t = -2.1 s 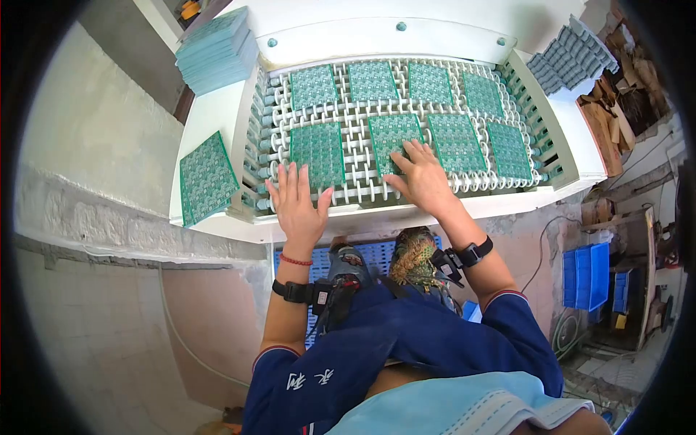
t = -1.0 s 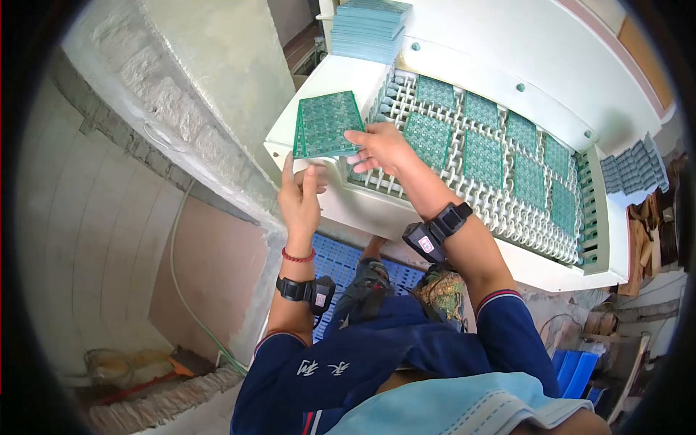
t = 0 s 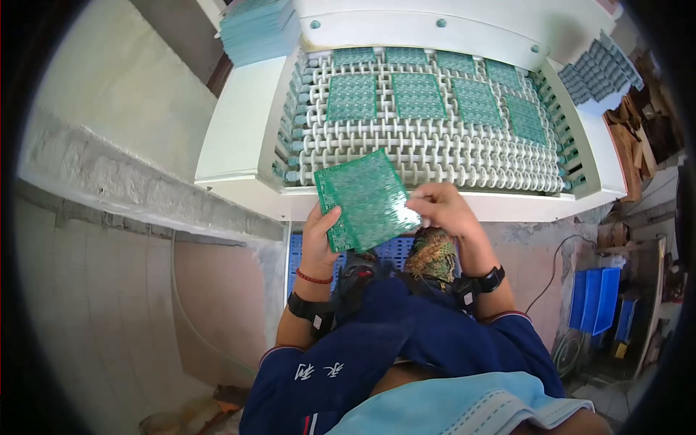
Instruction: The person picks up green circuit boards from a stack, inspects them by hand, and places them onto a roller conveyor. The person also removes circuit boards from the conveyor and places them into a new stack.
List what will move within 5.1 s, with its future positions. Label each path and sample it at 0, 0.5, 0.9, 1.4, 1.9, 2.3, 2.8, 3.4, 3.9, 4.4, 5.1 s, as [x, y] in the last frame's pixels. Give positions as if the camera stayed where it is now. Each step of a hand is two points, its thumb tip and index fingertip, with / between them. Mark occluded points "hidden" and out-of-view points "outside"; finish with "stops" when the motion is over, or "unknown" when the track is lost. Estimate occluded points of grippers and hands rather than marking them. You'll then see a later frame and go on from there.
stack of green circuit boards: [359, 203] [319, 223] [332, 214] [361, 199] [352, 205] [361, 205] [367, 196] [331, 211] [339, 205] [338, 201] [361, 197]
green circuit board: [372, 198] [350, 147] [358, 58] stops
green circuit board: hidden hidden [416, 144] [411, 58] stops
green circuit board: hidden hidden hidden [447, 149] [473, 130] [471, 121] [457, 64] stops
green circuit board: hidden hidden hidden hidden [530, 140] [510, 82] stops
green circuit board: hidden hidden hidden hidden hidden hidden hidden [402, 145] [351, 88] stops
green circuit board: hidden hidden hidden hidden hidden hidden hidden hidden hidden [452, 145] [484, 134]
left hand: [338, 208]/[342, 186] [281, 236]/[302, 211] [305, 224]/[315, 201] [345, 202]/[349, 183] [322, 213]/[340, 191] [331, 211]/[345, 190] [345, 201]/[353, 185] [294, 221]/[316, 201] [314, 213]/[321, 192] [313, 205]/[324, 187] [340, 204]/[346, 184]
right hand: [409, 203]/[411, 207] [380, 160]/[381, 167] [448, 156]/[452, 160] [480, 157]/[476, 162] [548, 154]/[553, 155] [459, 145]/[481, 127] [427, 187]/[427, 187] [431, 180]/[429, 185] [382, 191]/[382, 199] [478, 151]/[477, 158] [407, 204]/[404, 207]

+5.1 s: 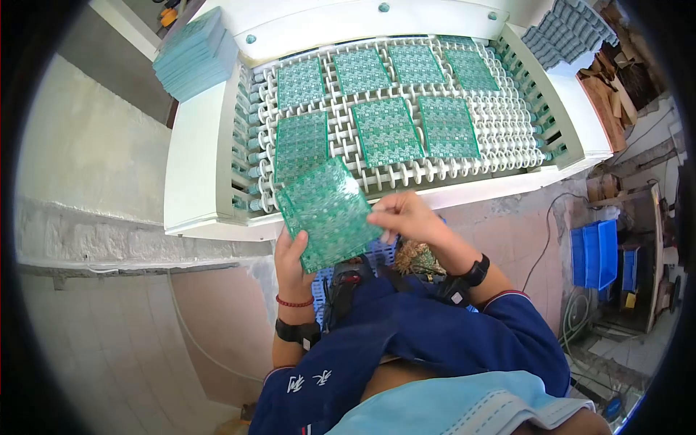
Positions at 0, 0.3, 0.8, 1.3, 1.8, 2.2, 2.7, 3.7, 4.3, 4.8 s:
stack of green circuit boards: [323, 219] [306, 225] [310, 228] [304, 230] [305, 220] [321, 191] [328, 170] hidden hidden hidden
green circuit board: [387, 132] [387, 132] [387, 132] [365, 108] [350, 59] stops
green circuit board: [448, 127] [448, 127] [439, 109] [411, 54] stops
green circuit board: [332, 208] [480, 116] [448, 83] [448, 83] [448, 83] [448, 83] [448, 83] [448, 83] [448, 83] [465, 51]
green circuit board: hidden hidden hidden hidden hidden hidden [298, 180] [298, 152] [289, 131] [289, 131]
green circuit board: hidden hidden hidden hidden hidden hidden [337, 172] [362, 140] [356, 113] [356, 113]
green circuit board: hidden hidden hidden hidden hidden hidden [355, 165] [442, 128] [438, 115] [431, 96]
left hand: [303, 232]/[306, 208] [285, 238]/[289, 216] [290, 238]/[295, 216] [278, 243]/[287, 221] [278, 232]/[290, 209] [294, 199]/[297, 182] [288, 178]/[281, 165] [311, 181]/[292, 158] [306, 178]/[286, 159] [305, 177]/[285, 161]
right hand: [371, 218]/[370, 219] [514, 133]/[512, 135] [428, 130]/[442, 112] [390, 134]/[396, 110] [364, 179]/[368, 171] [359, 200]/[361, 203] [390, 175]/[391, 180] [378, 172]/[386, 146] [467, 124]/[475, 113] [474, 78]/[479, 72]

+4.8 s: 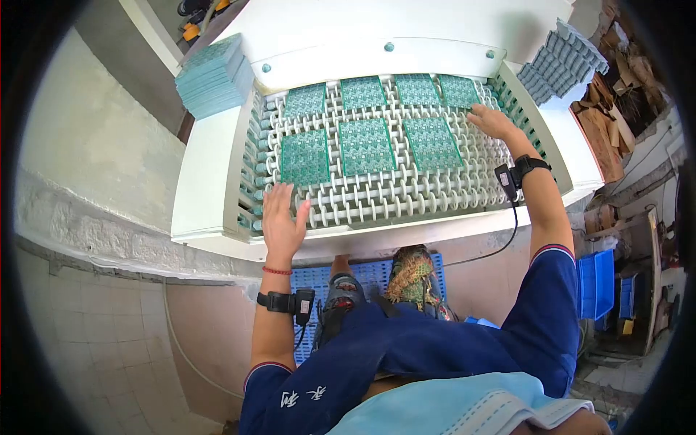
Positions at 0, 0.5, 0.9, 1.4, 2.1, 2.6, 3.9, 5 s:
thick stack of green circuit boards: hidden hidden [195, 74] [195, 74] [206, 61] [207, 60] [186, 185] [194, 210]
left hand: [307, 202]/[290, 186] [303, 202]/[286, 187] [303, 201]/[283, 189] [254, 124]/[269, 124] [214, 52]/[229, 65] [216, 56]/[226, 66] [168, 207]/[173, 203] [209, 276]/[181, 259]
right hand: [469, 116]/[474, 110] [457, 172]/[461, 147] [438, 184]/[448, 166] [442, 186]/[451, 175] [449, 183]/[454, 181] [454, 182]/[459, 185] [449, 184]/[454, 188] [234, 187]/[244, 190]

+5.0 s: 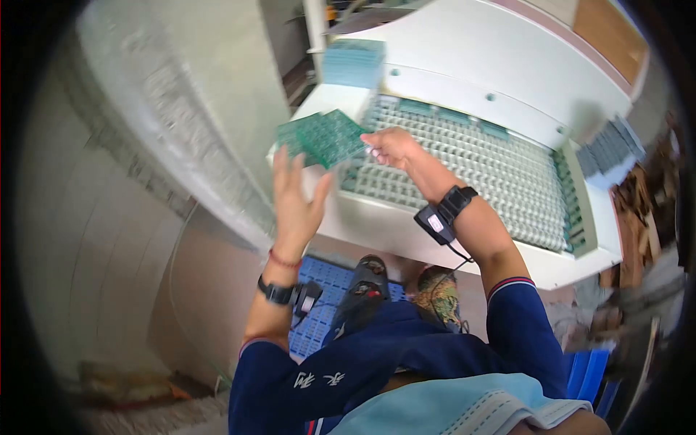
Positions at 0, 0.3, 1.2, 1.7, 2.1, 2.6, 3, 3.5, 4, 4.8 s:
small bunch of green circuit boards: [335, 139] [398, 175] [416, 197] [424, 191] [431, 178] hidden hidden hidden hidden hidden
green circuit board: hidden hidden [526, 155] [520, 140] stops
green circuit board: hidden hidden hidden hidden hidden [408, 164] [413, 158] [416, 141] stops
green circuit board: hidden hidden hidden hidden hidden [463, 176] [463, 176] [471, 160] [472, 131] [472, 131]
green circuit board: hidden hidden hidden hidden hidden [498, 187] [507, 185] [508, 173] [503, 151] [503, 151]
green circuit board: hidden hidden hidden hidden hidden [506, 191] [540, 205] [539, 183] stops
left hand: [329, 177]/[301, 157] [390, 180]/[401, 171] [399, 203]/[407, 195] [405, 185]/[416, 189] [411, 164]/[414, 175] [418, 190]/[414, 166] [438, 184]/[432, 159] [448, 183]/[459, 166] [421, 180]/[418, 159] [291, 168]/[274, 161]
right hand: [360, 136]/[365, 144] [433, 180]/[432, 189] [518, 172]/[526, 176] [448, 199]/[447, 206] [452, 188]/[456, 199] [519, 197]/[521, 202] [551, 212]/[558, 212] [501, 197]/[514, 194] [454, 189]/[460, 177] [388, 165]/[391, 155]

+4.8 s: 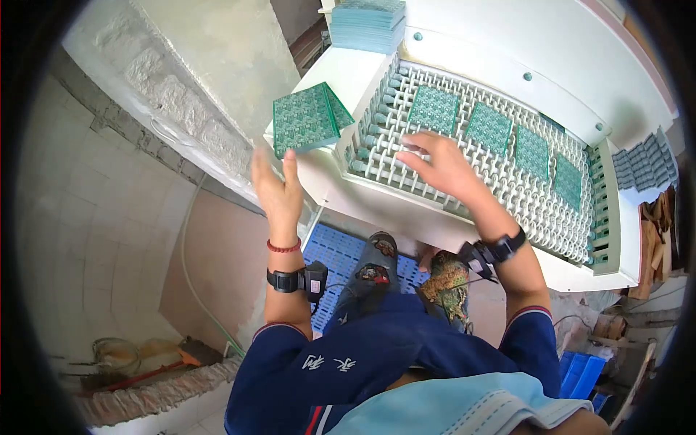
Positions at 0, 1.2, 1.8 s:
fanned bunch of green circuit boards: hidden [442, 184] [450, 170]
left hand: [285, 155]/[266, 146] [423, 192]/[430, 192] [418, 171]/[421, 172]
right hand: [401, 156]/[406, 141] [468, 212]/[464, 215] [473, 197]/[470, 205]

